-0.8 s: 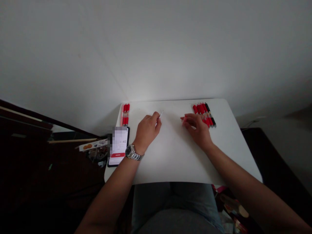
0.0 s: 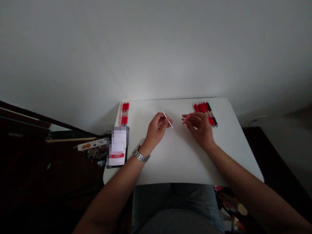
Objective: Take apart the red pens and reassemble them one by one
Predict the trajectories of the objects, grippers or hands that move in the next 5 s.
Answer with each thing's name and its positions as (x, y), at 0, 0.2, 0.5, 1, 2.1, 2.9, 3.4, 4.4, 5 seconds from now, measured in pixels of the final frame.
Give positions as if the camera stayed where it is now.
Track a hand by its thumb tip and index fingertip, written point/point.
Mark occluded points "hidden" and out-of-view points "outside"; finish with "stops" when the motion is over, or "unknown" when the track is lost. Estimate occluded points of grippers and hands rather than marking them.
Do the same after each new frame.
white pen refill: (168, 120) (167, 118) (164, 115) (170, 120) (173, 121) (178, 116) (175, 119) (172, 122) (171, 121)
pink pen upper half with clicker: (187, 119) (189, 119) (182, 123) (182, 125) (183, 125) (187, 123) (185, 124) (181, 126) (181, 126)
left hand: (170, 118)/(168, 120) (168, 117)/(167, 118) (164, 115)/(164, 116) (168, 119)/(168, 118) (175, 124)/(176, 121) (152, 125)/(152, 119) (152, 123)/(156, 122) (160, 117)/(159, 117) (160, 117)/(159, 116)
right hand: (186, 123)/(191, 116) (186, 123)/(193, 114) (184, 125)/(182, 122) (182, 128)/(179, 124) (182, 127)/(181, 124) (186, 123)/(184, 121) (184, 125)/(182, 123) (181, 128)/(180, 125) (182, 128)/(180, 125)

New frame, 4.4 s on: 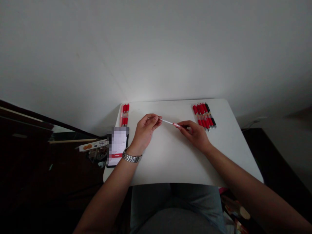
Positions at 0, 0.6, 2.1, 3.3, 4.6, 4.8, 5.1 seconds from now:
white pen refill: (170, 123) (170, 122) (170, 122) (161, 120) (162, 119) stops
pink pen upper half with clicker: (179, 127) (179, 126) (180, 126) (186, 120) (182, 123) (181, 125) (180, 126)
left hand: (158, 118)/(157, 117) (158, 118)/(157, 117) (162, 121)/(163, 119) (154, 117)/(153, 116) stops
right hand: (179, 128)/(178, 126) (180, 128)/(179, 125) (180, 129)/(178, 125) (185, 123)/(186, 119) (182, 126)/(181, 121) (180, 127)/(178, 124) (180, 128)/(177, 125)

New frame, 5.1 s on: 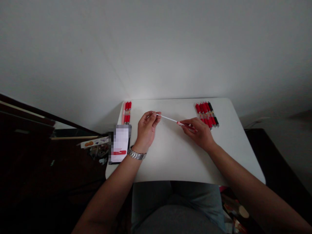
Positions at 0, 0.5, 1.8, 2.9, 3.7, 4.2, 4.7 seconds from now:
white pen refill: (167, 118) (173, 121) (202, 117) (179, 126) (178, 131) (177, 132) hidden
pink pen upper half with clicker: (183, 125) (182, 126) (208, 124) (186, 131) (183, 134) stops
pink pen lower barrel: hidden hidden hidden (162, 121) (169, 125) (167, 128) (168, 128)
left hand: (156, 114)/(155, 114) (169, 121)/(168, 119) (199, 133)/(200, 126) (160, 120)/(159, 120) (168, 125)/(167, 124) (168, 129)/(167, 128) (168, 129)/(168, 128)
right hand: (183, 127)/(180, 124) (182, 128)/(180, 124) (207, 126)/(208, 122) (186, 134)/(185, 131) (183, 136)/(181, 133) (181, 137)/(178, 134) (181, 135)/(181, 135)

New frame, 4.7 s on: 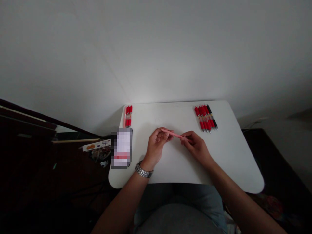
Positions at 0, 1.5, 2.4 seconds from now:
pink pen lower barrel: (168, 132) (171, 127) (167, 133)
right hand: (181, 139)/(181, 139) (188, 137)/(186, 143) (184, 139)/(180, 141)

